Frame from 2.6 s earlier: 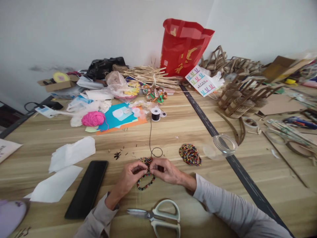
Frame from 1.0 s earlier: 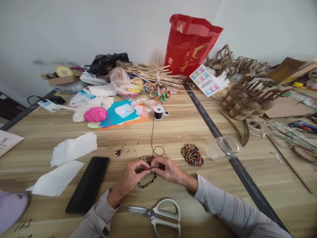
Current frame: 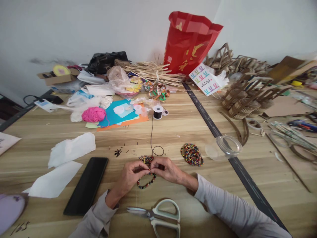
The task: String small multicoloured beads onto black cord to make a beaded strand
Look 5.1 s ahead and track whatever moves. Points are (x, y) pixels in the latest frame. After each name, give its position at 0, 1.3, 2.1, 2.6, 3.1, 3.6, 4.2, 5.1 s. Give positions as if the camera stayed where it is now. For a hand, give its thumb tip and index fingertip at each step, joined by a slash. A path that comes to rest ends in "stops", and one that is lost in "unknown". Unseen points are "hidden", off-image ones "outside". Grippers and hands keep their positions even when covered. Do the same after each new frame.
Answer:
left hand: (149, 171)/(149, 172) (146, 168)/(144, 170) (148, 168)/(147, 171) (143, 163)/(142, 166) (143, 167)/(146, 169) (143, 167)/(147, 169) (143, 166)/(146, 169) (146, 169)/(148, 168)

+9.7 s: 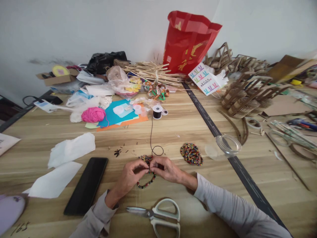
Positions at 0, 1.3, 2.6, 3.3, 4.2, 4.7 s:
left hand: (147, 170)/(148, 170) (148, 171)/(149, 171) (146, 168)/(145, 172) (142, 166)/(143, 170) (136, 162)/(139, 164) (138, 163)/(140, 165)
right hand: (151, 169)/(151, 172) (150, 170)/(151, 171) (147, 169)/(149, 166) (144, 170)/(146, 167) (147, 166)/(147, 165) (148, 162)/(149, 164)

